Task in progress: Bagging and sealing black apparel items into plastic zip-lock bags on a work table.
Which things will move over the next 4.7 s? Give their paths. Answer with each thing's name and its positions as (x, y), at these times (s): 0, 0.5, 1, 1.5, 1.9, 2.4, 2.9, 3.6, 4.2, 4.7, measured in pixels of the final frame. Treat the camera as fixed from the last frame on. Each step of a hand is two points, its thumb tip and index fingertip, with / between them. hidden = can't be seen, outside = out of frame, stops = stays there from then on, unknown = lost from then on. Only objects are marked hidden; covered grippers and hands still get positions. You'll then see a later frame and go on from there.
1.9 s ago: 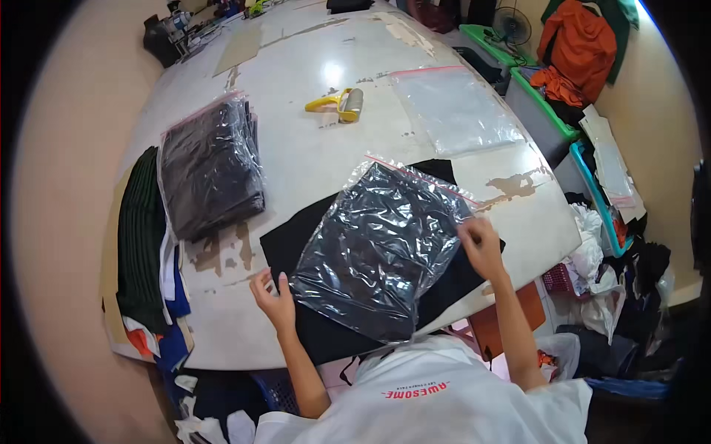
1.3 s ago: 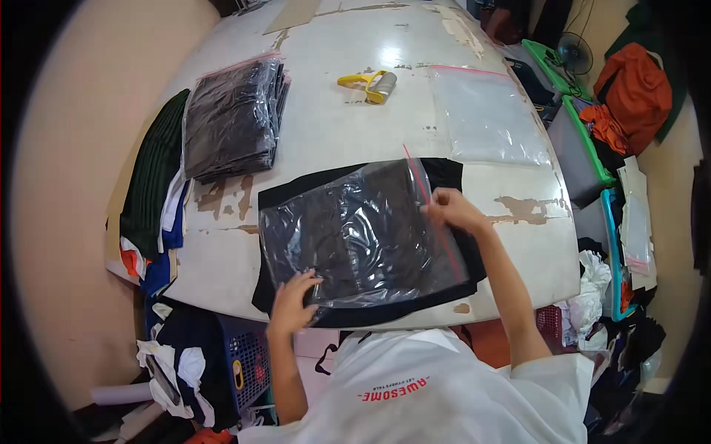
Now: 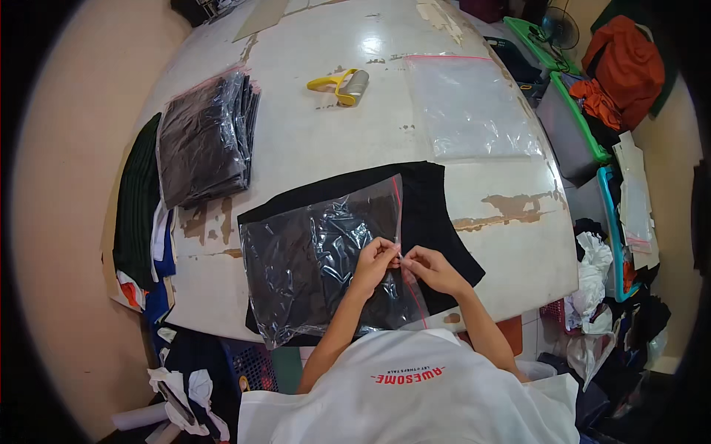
left hand: (396, 245)/(397, 249) (402, 254)/(401, 260) (401, 253)/(404, 257) (413, 271)/(400, 283) (408, 267)/(405, 277) (402, 280)/(404, 294) (405, 285)/(407, 295) (442, 309)/(420, 298) (427, 305)/(418, 300) (409, 297)/(396, 298)
right hand: (406, 261)/(406, 265) (404, 270)/(406, 272) (412, 266)/(412, 274) (409, 273)/(408, 279) (411, 291)/(416, 294) (413, 287)/(406, 296) (411, 296)/(414, 304) (425, 279)/(447, 269) (414, 255)/(427, 245) (410, 249)/(420, 245)

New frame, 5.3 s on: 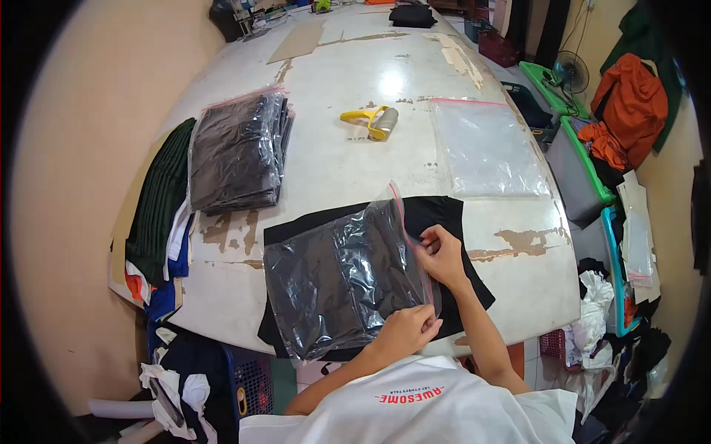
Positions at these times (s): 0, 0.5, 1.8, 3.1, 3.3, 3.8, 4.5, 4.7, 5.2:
clear zip-lock bag with red seal: (350, 277) (352, 276) (366, 279) (323, 273) (252, 260) (173, 269) (333, 287) (342, 290) (355, 277)
black folded garment: (347, 277) (347, 276) (363, 278) (369, 269) (390, 262) (392, 268) stops
left hand: (441, 323)/(425, 323) (436, 327)/(417, 326) (385, 245)/(380, 253) (228, 250)/(231, 255) (170, 221)/(176, 226) (68, 266)/(75, 274) (256, 230)/(249, 220) (376, 212)/(375, 206) (411, 198)/(412, 198)
right hand: (422, 248)/(426, 237) (413, 250)/(427, 231) (442, 235)/(444, 238) (427, 271)/(436, 265) (452, 271)/(468, 266) (273, 291)/(272, 286) (398, 308)/(399, 296) (399, 307)/(399, 295) (425, 213)/(428, 205)

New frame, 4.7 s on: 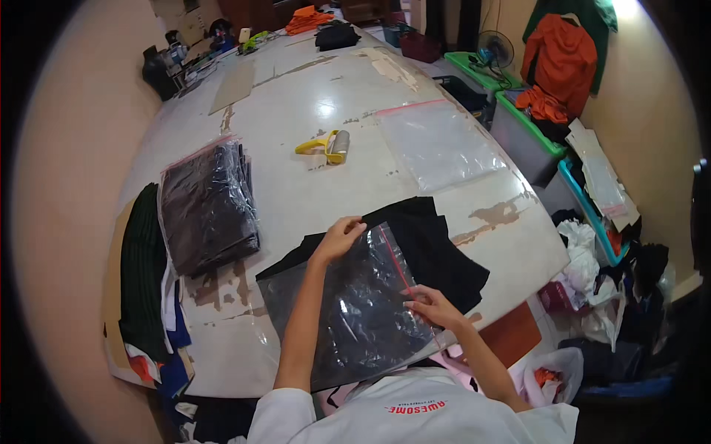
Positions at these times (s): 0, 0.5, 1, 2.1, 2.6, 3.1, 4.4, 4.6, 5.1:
clear zip-lock bag with red seal: (350, 309) (357, 294) (353, 295) (374, 266) (349, 286) (349, 305) (450, 214) (447, 214) (451, 227)
left hand: (359, 228)/(355, 223) (386, 206)/(387, 206) (381, 200)/(378, 205) (329, 155)/(322, 158) (279, 160)/(274, 163) (271, 170)/(269, 169) (393, 113)/(389, 120) (388, 129)/(387, 134) (385, 152)/(386, 160)
right hand: (408, 306)/(403, 296) (404, 216)/(403, 208) (384, 209)/(384, 213) (381, 194)/(380, 191) (415, 256)/(420, 247) (454, 321)/(462, 314) (520, 160)/(524, 168) (506, 160)/(507, 167) (487, 158)/(489, 164)

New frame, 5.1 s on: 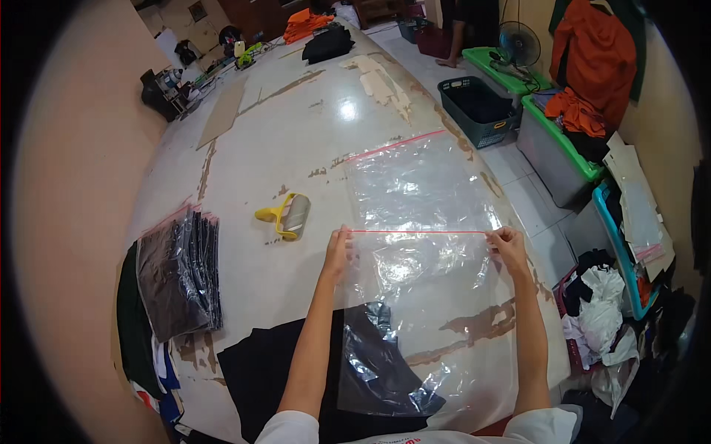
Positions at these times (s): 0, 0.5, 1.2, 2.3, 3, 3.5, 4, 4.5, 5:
clear zip-lock bag with red seal: (424, 322) (425, 321) (428, 258) (387, 248) stops
black folded garment: (344, 372) (344, 372) (344, 372) (344, 372) (333, 360) (275, 429) (403, 443) (330, 415) (305, 395)
left hand: (343, 227)/(349, 232) (331, 335)/(323, 340) (369, 289)/(363, 284) (271, 394)/(257, 388) (267, 419)/(272, 415) outside/(238, 408) (276, 429)/(277, 394) (225, 412)/(222, 386) (244, 426)/(234, 405)
right hand: (487, 231)/(490, 237) (497, 326)/(497, 342) (489, 258)/(491, 261) (428, 307)/(428, 294) (326, 406)/(309, 391) (233, 437)/(242, 415) outside (198, 374)/(195, 353) outside

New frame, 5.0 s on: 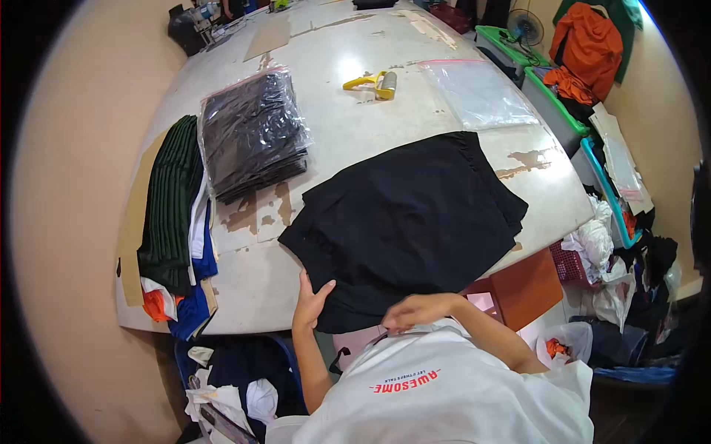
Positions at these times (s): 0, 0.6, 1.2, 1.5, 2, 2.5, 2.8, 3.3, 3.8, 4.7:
black folded garment: (405, 228) (399, 223) (414, 151) (418, 220) (414, 218) stops
left hand: (333, 280)/(314, 261) (302, 236)/(296, 210) (294, 198)/(269, 172) (344, 273)/(333, 259) (338, 262)/(323, 251) (376, 217)/(356, 198) (375, 217)/(357, 200) (427, 218)/(409, 197) (419, 239)/(398, 217) (248, 202)/(253, 202)
right hand: (388, 326)/(384, 327) (486, 228)/(483, 226) (538, 130)/(537, 120) (516, 218)/(516, 217) (520, 222)/(523, 226) (436, 193)/(438, 171) (457, 176)/(457, 156) (425, 213)/(421, 188) (429, 214)/(424, 194) (299, 142)/(306, 173)

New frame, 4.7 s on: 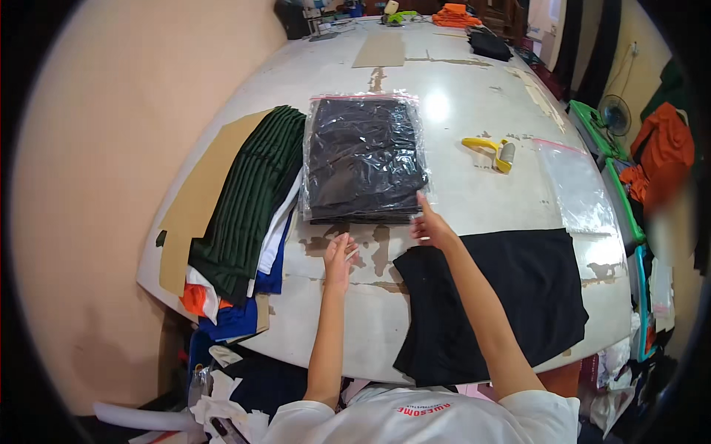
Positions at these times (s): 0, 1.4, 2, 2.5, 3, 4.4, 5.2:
zip-lock bag containing black garment: (364, 155) (490, 294) (494, 313) (505, 311) (515, 304) (537, 308) (551, 286)
left hand: (342, 238)/(345, 238) (460, 233)/(458, 222) (402, 345)/(396, 355) (419, 308)/(411, 315) (551, 298)/(538, 298) (547, 347)/(541, 355) (550, 331)/(551, 338)
right hand: (418, 195)/(409, 226) (445, 402)/(424, 388) (548, 284)/(550, 279) (557, 295)/(550, 297) (547, 302)/(546, 305) (547, 348)/(541, 356) (552, 336)/(547, 344)

